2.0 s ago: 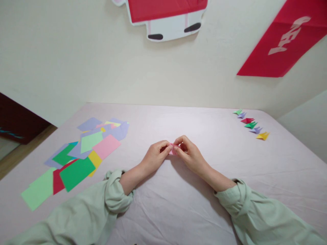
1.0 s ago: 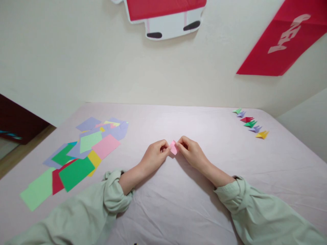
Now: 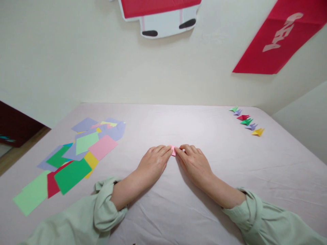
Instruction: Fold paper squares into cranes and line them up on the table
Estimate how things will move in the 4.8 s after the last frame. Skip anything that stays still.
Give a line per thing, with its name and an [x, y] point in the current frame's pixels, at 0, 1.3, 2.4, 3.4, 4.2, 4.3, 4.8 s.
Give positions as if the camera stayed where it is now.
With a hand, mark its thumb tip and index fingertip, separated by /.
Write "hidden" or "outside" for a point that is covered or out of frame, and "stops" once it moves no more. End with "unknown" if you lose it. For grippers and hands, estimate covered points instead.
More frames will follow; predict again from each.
left hand: [167, 160]/[174, 151] [168, 156]/[169, 147] [171, 159]/[173, 158] [170, 167]/[173, 161] [169, 169]/[172, 163] [169, 169]/[172, 163] [170, 173]/[174, 161]
right hand: [179, 157]/[175, 151] [178, 165]/[174, 160] [181, 157]/[176, 156] [177, 152]/[177, 154] stops

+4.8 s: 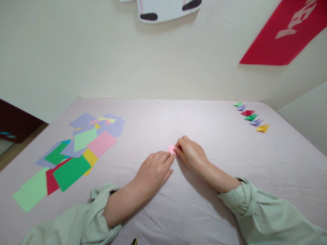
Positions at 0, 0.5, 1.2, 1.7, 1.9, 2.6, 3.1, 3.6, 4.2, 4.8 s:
left hand: [170, 170]/[175, 158] [171, 171]/[173, 158] [171, 175]/[174, 156] [172, 174]/[173, 156] [169, 175]/[171, 157] [173, 171]/[174, 155] [172, 170]/[174, 155] [172, 170]/[174, 155] [172, 168]/[175, 155] [167, 154]/[172, 146]
right hand: [177, 147]/[178, 150] [177, 147]/[178, 150] [177, 148]/[178, 149] [177, 147]/[178, 149] [178, 147]/[178, 149] [178, 146]/[178, 149] [182, 158]/[175, 156] [185, 159]/[179, 152] [182, 158]/[175, 150] [185, 162]/[178, 154]

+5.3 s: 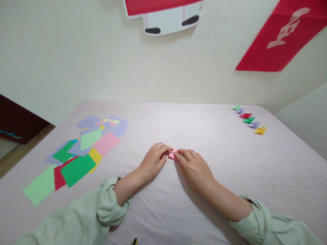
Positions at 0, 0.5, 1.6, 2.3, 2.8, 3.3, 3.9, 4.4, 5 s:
left hand: [164, 155]/[174, 152] [169, 155]/[173, 155] [172, 152]/[172, 154] [172, 150]/[172, 153] [173, 151]/[172, 153] [170, 151]/[171, 154] [171, 164]/[176, 158] stops
right hand: [179, 162]/[174, 155] [180, 162]/[175, 158] [181, 162]/[176, 163] [178, 165]/[175, 163] [179, 167]/[175, 165] [179, 167]/[176, 166] [180, 166]/[177, 164] [180, 165]/[176, 163] [180, 165]/[175, 162]

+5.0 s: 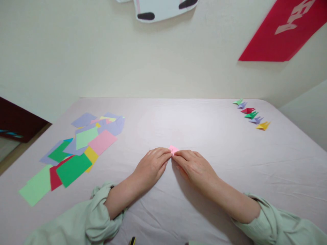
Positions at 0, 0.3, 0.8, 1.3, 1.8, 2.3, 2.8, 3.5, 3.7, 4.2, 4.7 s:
left hand: [167, 162]/[174, 156] [160, 159]/[171, 152] [159, 157]/[170, 150] [158, 160]/[171, 154] [158, 160]/[171, 154] [168, 165]/[176, 161] [165, 165]/[175, 160] [164, 165]/[174, 158] [164, 164]/[174, 156] [168, 161]/[173, 159] [173, 162]/[170, 158]
right hand: [178, 164]/[173, 160] [178, 164]/[174, 162] [176, 159]/[171, 155] [179, 163]/[172, 158] [181, 164]/[174, 162] [184, 159]/[176, 158] [182, 159]/[176, 158] [182, 159]/[176, 160] [180, 159]/[175, 160] [185, 144]/[180, 141] [179, 139]/[175, 138]

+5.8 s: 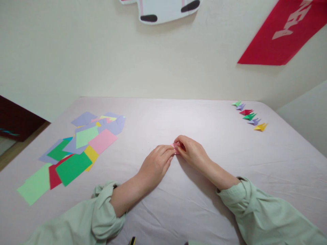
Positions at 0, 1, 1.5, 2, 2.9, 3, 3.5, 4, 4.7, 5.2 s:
left hand: [171, 157]/[178, 155] [171, 160]/[176, 154] [173, 162]/[177, 155] [172, 163]/[177, 154] [173, 161]/[178, 151] [173, 161]/[177, 152] [172, 163]/[174, 158] stops
right hand: [178, 146]/[175, 146] [180, 148]/[178, 150] [180, 146]/[180, 149] [179, 147]/[179, 148] [179, 146]/[179, 149] [180, 146]/[179, 149] [180, 147]/[179, 149] [179, 146]/[179, 148] [187, 149]/[181, 149] [183, 158]/[178, 151]

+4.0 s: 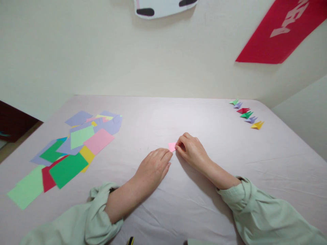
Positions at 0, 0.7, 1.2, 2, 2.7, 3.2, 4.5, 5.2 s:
left hand: [169, 163]/[173, 157] [169, 163]/[174, 154] [169, 164]/[174, 155] [163, 151]/[168, 146] [168, 150]/[171, 149] [169, 152]/[171, 154] [172, 149]/[170, 151] [170, 148]/[170, 150]
right hand: [178, 146]/[177, 148] [185, 148]/[179, 148] [182, 157]/[177, 150] [184, 156]/[178, 148] [181, 157]/[174, 149] [180, 164]/[172, 155] [185, 165]/[173, 158] [180, 166]/[172, 161]

